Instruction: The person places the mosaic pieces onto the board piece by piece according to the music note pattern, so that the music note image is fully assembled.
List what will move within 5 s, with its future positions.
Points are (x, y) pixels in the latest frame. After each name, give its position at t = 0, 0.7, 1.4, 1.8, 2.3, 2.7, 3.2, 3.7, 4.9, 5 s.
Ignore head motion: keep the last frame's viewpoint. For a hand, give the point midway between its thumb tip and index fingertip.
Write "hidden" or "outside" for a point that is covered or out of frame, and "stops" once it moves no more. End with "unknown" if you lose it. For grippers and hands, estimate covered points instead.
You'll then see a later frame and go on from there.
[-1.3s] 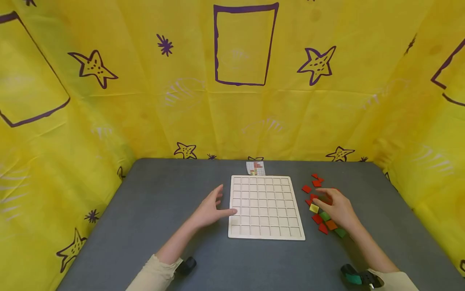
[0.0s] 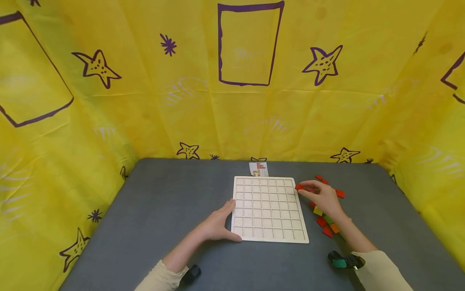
red square tile: (299, 187) (263, 182) stops
red triangular tile: (319, 177) (319, 177) (319, 177) (319, 177) (318, 176) (316, 174) (289, 181) (273, 182) stops
right hand: (298, 189) (263, 184) (295, 180) (328, 181) (319, 177) (316, 174) (288, 182) (271, 184) (299, 186) (304, 189)

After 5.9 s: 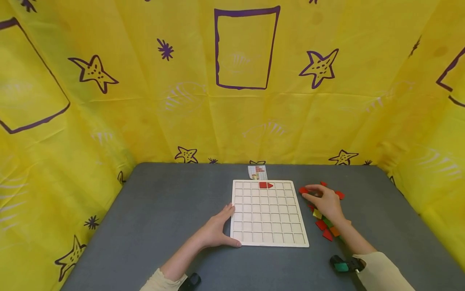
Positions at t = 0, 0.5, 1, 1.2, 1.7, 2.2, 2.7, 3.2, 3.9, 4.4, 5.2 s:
red square tile: (304, 191) (276, 190) (265, 192) stops
red square tile: (326, 209) (326, 209) (326, 209) (326, 209) (326, 209) (326, 209) (326, 207) (315, 200) (275, 192) stops
right hand: (304, 192) (276, 193) (263, 195) (263, 195) (272, 191) (321, 203) (324, 211) (314, 203) (272, 195) (272, 195) (314, 186)

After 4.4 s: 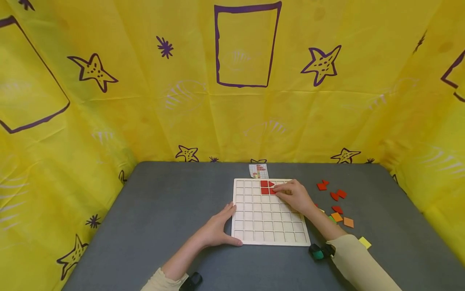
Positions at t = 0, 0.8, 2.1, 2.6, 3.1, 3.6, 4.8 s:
red triangular tile: (325, 183) hidden (325, 181) (305, 181) (283, 190) stops
right hand: (273, 194) (316, 185) (324, 182) (303, 183) (281, 193) (279, 191) (321, 187)

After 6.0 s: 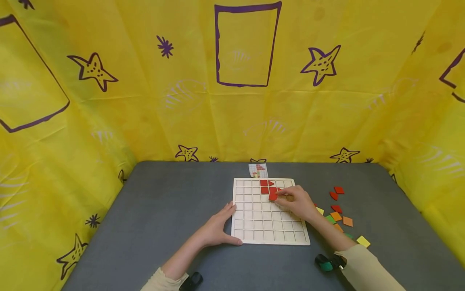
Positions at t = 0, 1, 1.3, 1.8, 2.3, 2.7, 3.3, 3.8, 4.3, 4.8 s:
red square tile: (339, 190) (339, 190) (339, 190) (339, 190) (339, 189) (336, 188) (294, 194) (274, 198) stops
right hand: (274, 199) (272, 195) (290, 193) (336, 189) (339, 189) (337, 190) (295, 198) (275, 201) (274, 201) (294, 193)

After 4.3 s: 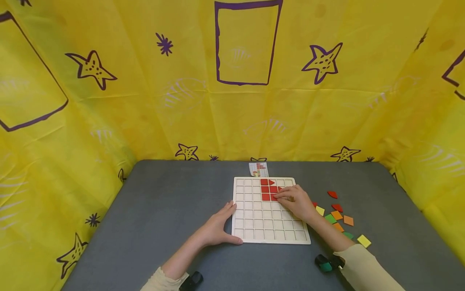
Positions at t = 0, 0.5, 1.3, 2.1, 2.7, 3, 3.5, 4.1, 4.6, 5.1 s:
red square tile: (323, 222) (323, 222) (323, 222) (323, 222) (320, 220) (318, 218) (291, 201) (283, 197) stops
right hand: (274, 200) (295, 192) (337, 200) (329, 212) (319, 223) (317, 220) (291, 204) (286, 200) (316, 198) (314, 206)

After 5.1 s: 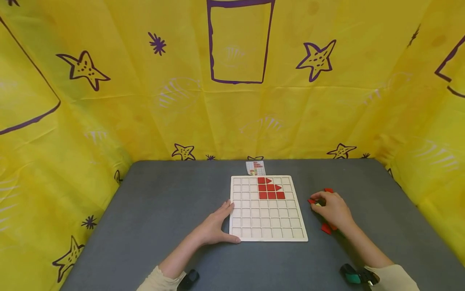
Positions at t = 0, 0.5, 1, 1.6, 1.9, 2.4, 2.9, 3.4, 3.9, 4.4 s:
red triangular tile: (312, 201) (306, 198) (290, 194) stops
orange square tile: (334, 212) (334, 212) (334, 212) (334, 212) (334, 212) (334, 212) (334, 212) (332, 209) (301, 200) (270, 203)
right hand: (310, 203) (303, 200) (287, 197) (290, 193) (307, 187) (332, 206) (332, 213) (331, 212) (300, 203) (268, 207)

